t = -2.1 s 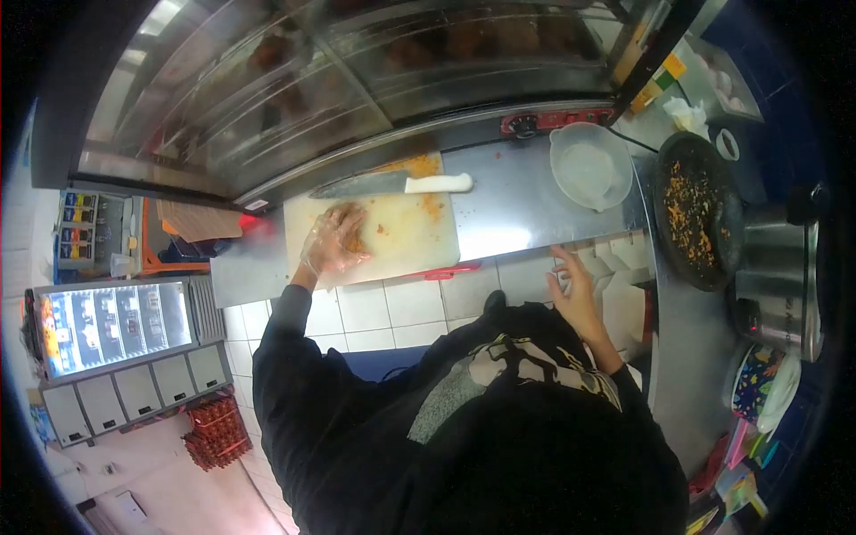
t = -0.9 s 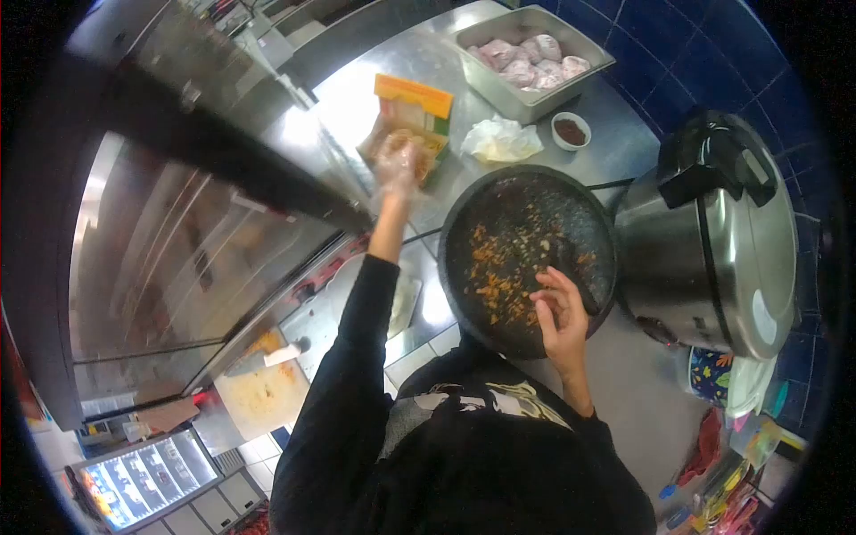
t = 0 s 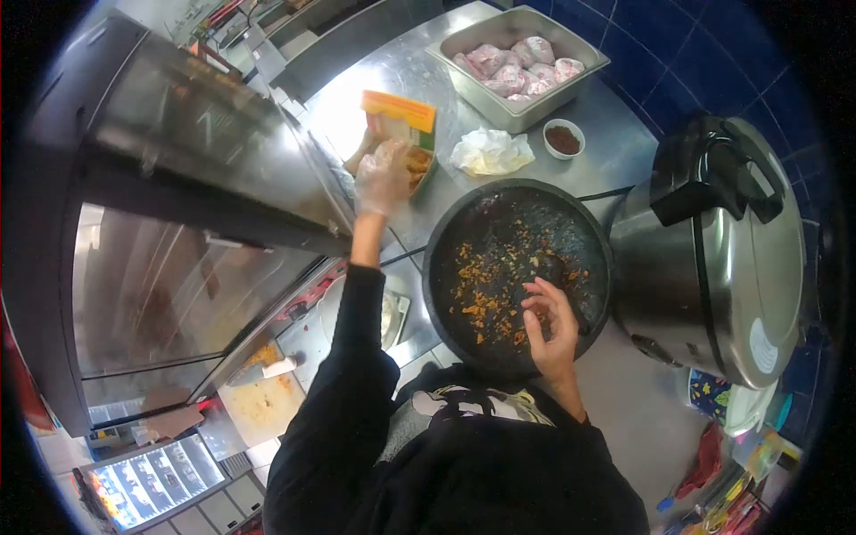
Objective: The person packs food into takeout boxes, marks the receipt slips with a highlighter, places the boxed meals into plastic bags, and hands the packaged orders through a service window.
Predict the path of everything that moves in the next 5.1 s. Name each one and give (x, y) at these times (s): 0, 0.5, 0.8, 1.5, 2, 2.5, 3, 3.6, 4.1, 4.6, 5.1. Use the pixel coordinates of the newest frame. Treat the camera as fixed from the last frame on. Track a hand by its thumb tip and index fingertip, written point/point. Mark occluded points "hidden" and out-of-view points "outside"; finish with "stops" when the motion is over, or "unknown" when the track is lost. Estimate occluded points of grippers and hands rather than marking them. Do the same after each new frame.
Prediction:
yellow takeout box: (399, 142) (399, 142) (399, 142) (396, 145) (394, 148) (406, 149) (398, 151) (555, 505) (539, 465) (539, 459) (534, 468)
white-handled knife: (262, 372) (262, 372) (262, 372) (248, 406) (259, 401) (259, 401) (259, 401) (259, 401) hidden hidden hidden
fried chicken pieces: (417, 162) (417, 162) (417, 162) (417, 162) (417, 162) (417, 162) (459, 141) (563, 478) (534, 460) (537, 466) (524, 477)
left hand: (414, 162)/(407, 149) (275, 434)/(298, 397) (255, 481)/(254, 454) (240, 424)/(248, 413) (352, 281)/(343, 260) (374, 152)/(371, 158) (343, 177)/(351, 182) (515, 484)/(514, 473) (515, 403)/(510, 398) (511, 399)/(511, 389) (514, 402)/(523, 390)
right hand: (529, 313)/(538, 280) (294, 377)/(291, 376) (245, 396)/(237, 388) (275, 403)/(266, 391) (429, 155)/(437, 161) (444, 141)/(450, 145) (473, 105)/(472, 96) (609, 496)/(608, 484) (567, 503)/(573, 494) outside outside

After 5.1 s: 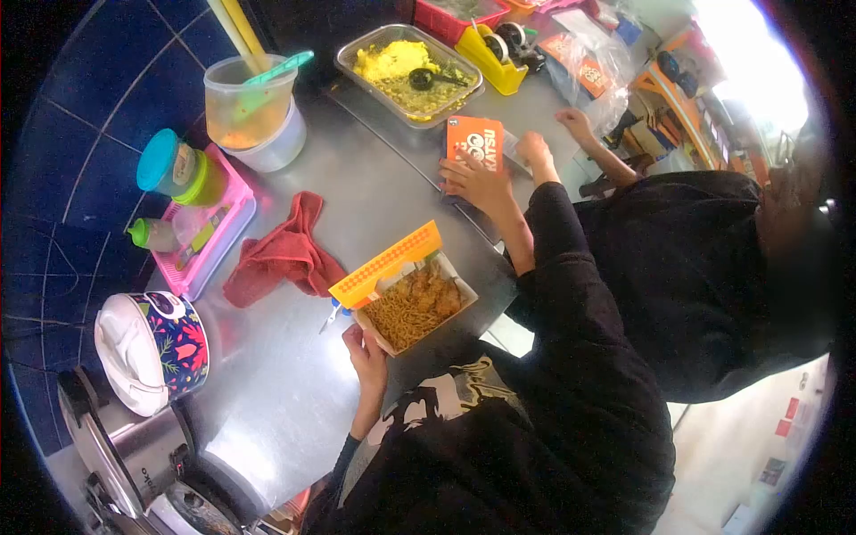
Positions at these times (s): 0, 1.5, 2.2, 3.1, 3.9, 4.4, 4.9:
yellow takeout box: (408, 294) (392, 242) stops
fried chicken pieces: (435, 290) (420, 239) (422, 239) (422, 239) (422, 239) hidden hidden
paper receipt slip: (515, 150) (429, 302) (430, 304) (429, 301) (446, 315) hidden hidden
left hand: (365, 331)/(361, 326) (357, 277)/(348, 275) (426, 331)/(413, 317) (433, 333)/(410, 309) (444, 336)/(432, 312) (504, 361)/(486, 367) (569, 315)/(556, 315)
right hand: (518, 147)/(518, 143) (434, 291)/(438, 287) (439, 304)/(439, 282) (431, 315)/(439, 288) (576, 390)/(575, 385) (632, 360)/(619, 354) (676, 256)/(672, 251)

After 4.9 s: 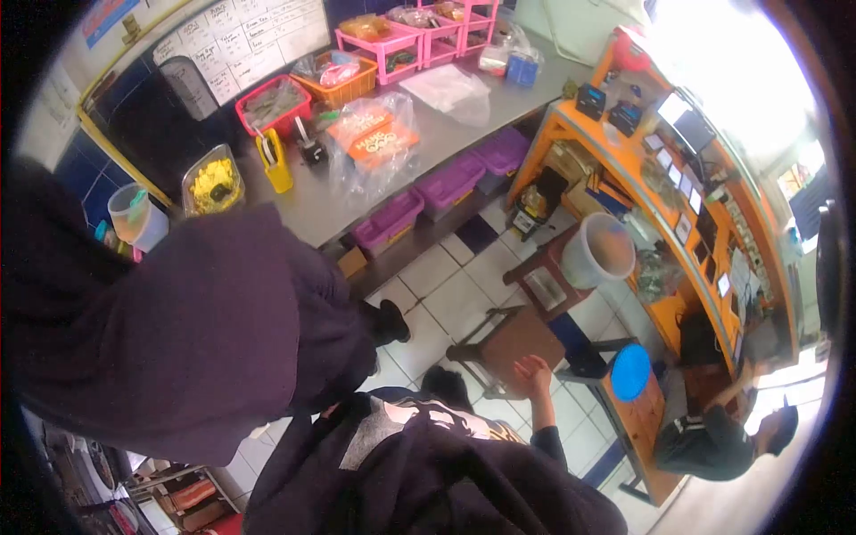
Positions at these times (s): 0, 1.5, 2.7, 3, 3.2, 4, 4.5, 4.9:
clear sauce packet: hidden (370, 42) (422, 106) (432, 162) (370, 228) (194, 478) (147, 336) (169, 307)
green highlighter: hidden (339, 78) (328, 74) (324, 72) (374, 180) outside (147, 509) (105, 413)
left hand: (351, 411)/(346, 409) (407, 100)/(413, 107) (329, 106)/(322, 110) (332, 90)/(322, 90) (386, 215)/(357, 201) outside (164, 505)/(166, 506) (123, 420)/(123, 419)
right hand: (532, 361)/(529, 354) (371, 34)/(369, 30) (423, 84)/(422, 77) (430, 138)/(420, 133) (407, 257)/(400, 260) (175, 479)/(173, 480) (135, 339)/(137, 335) (157, 308)/(161, 305)

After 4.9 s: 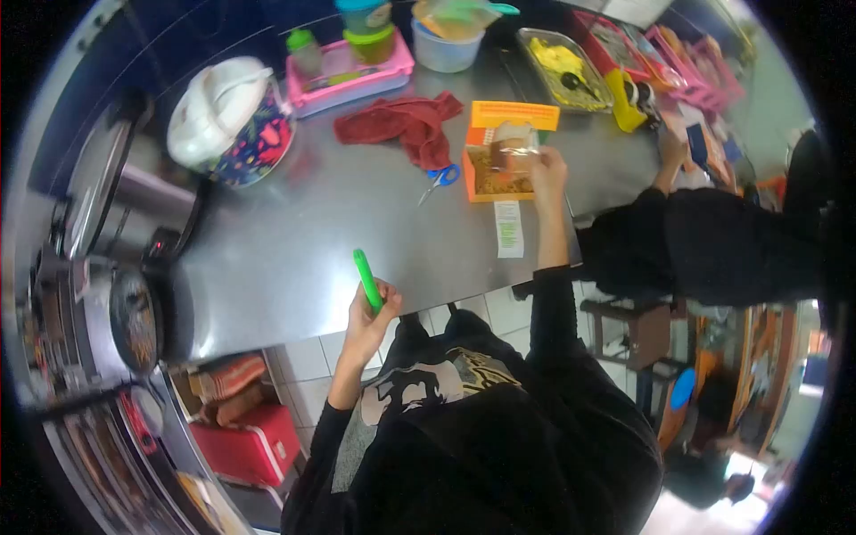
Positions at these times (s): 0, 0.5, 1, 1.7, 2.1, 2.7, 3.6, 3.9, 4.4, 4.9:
paper receipt slip: (508, 229) (508, 229) (508, 229) (502, 219) (496, 218) (502, 216) (508, 216) stops
green highlighter: (366, 280) (503, 225) (574, 222) (534, 216) (522, 210) (528, 215) (534, 219) (537, 221) (524, 217) (523, 223)
left hand: (398, 297)/(385, 294) (483, 250)/(478, 223) (498, 251)/(499, 223) (498, 236)/(494, 199) (494, 238)/(491, 205) (498, 236)/(495, 204) (500, 235)/(498, 201) (499, 235)/(496, 203) (503, 235)/(502, 193) (502, 234)/(502, 193)
right hand: (528, 152)/(532, 151) (502, 233)/(494, 226) (574, 220)/(567, 219) (520, 210)/(533, 208) (511, 208)/(523, 204) (516, 211)/(529, 208) (525, 212)/(535, 210) (526, 214)/(536, 211) (515, 211)/(526, 208) (514, 216)/(524, 213)

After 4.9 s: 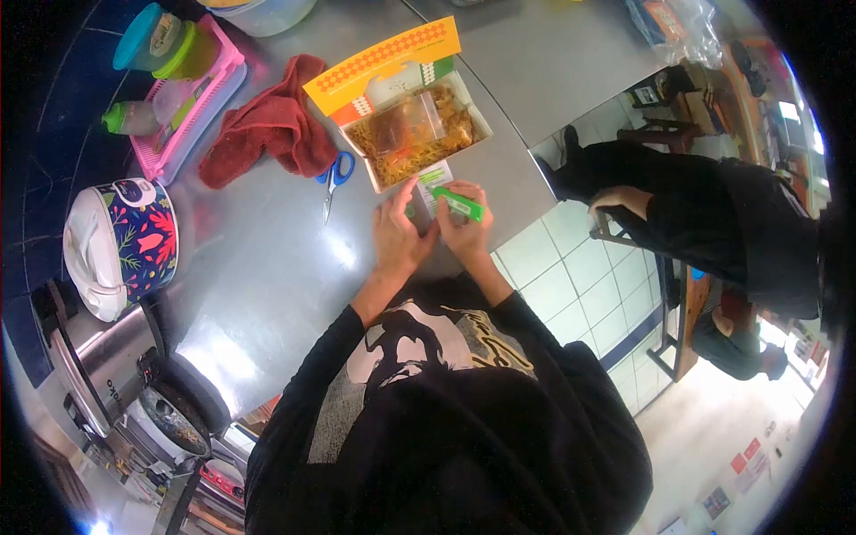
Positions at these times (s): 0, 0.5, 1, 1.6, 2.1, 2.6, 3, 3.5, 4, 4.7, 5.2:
yellow takeout box: (405, 116) (405, 116) (405, 116) (405, 116) (398, 91) (405, 105) (424, 136) (415, 119) (419, 131) (414, 136) (415, 141)
paper receipt slip: (432, 189) (434, 187) (444, 203) stops
green highlighter: (457, 203) (455, 203) (445, 240) (491, 180) (484, 12) stops
left hand: (436, 221)/(412, 177) (436, 221)/(413, 186) (418, 256)/(419, 240) (465, 236)/(442, 178) (366, 60)/(291, 82) (300, 91)/(284, 63) (370, 181)/(355, 155) (349, 136)/(333, 115) (363, 149)/(347, 120) (363, 155)/(343, 129) (354, 173)/(337, 143)
right hand: (442, 197)/(454, 190) (443, 199)/(452, 192) (439, 264)/(468, 236) (497, 200)/(526, 172) (417, 62)/(457, 11) (464, 37)/(454, 15) (494, 106)/(486, 83) (482, 78)/(472, 59) (500, 92)/(471, 65) (477, 96)/(463, 71) (483, 102)/(457, 72)

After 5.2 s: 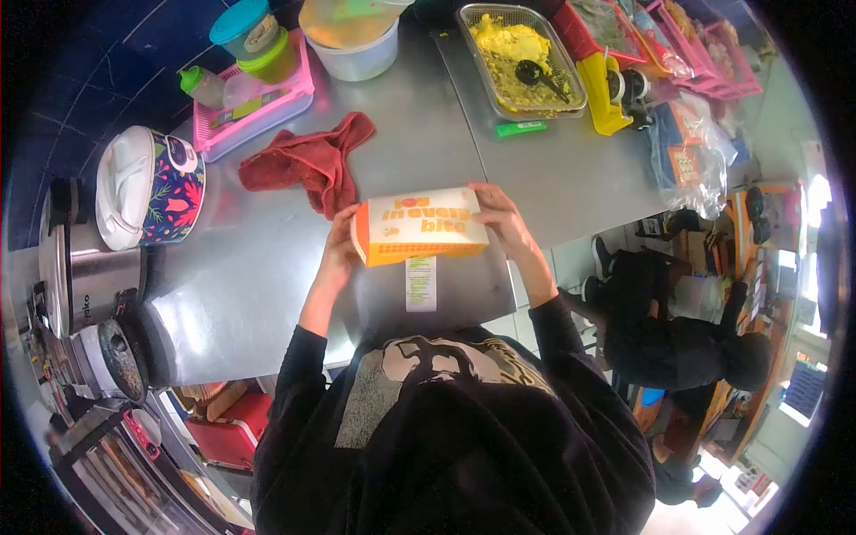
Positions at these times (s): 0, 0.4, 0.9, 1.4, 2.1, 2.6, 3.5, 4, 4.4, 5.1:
yellow takeout box: (420, 226) (424, 226) (427, 225) (430, 229) (421, 252) (423, 257) (425, 258) (428, 258) (443, 267) (426, 300)
paper receipt slip: (421, 284) (421, 284) (421, 284) (421, 284) (421, 284) (421, 284) (421, 284) (421, 284) (460, 238) (462, 253)
left hand: (363, 236)/(359, 205) (382, 242)/(354, 222) (394, 242)/(399, 192) (422, 233)/(423, 208) (411, 264)/(410, 247) (408, 266)/(411, 260) (419, 269)/(412, 263) (425, 265)/(417, 259) (414, 259)/(415, 251) (392, 326)/(396, 324)
right hand: (480, 217)/(472, 185) (475, 224)/(466, 190) (459, 236)/(479, 221) (448, 233)/(455, 219) (433, 271)/(434, 255) (434, 273)/(436, 259) (443, 269)/(436, 257) (443, 273)/(442, 258) (470, 241)/(460, 218) (473, 254)/(466, 235)

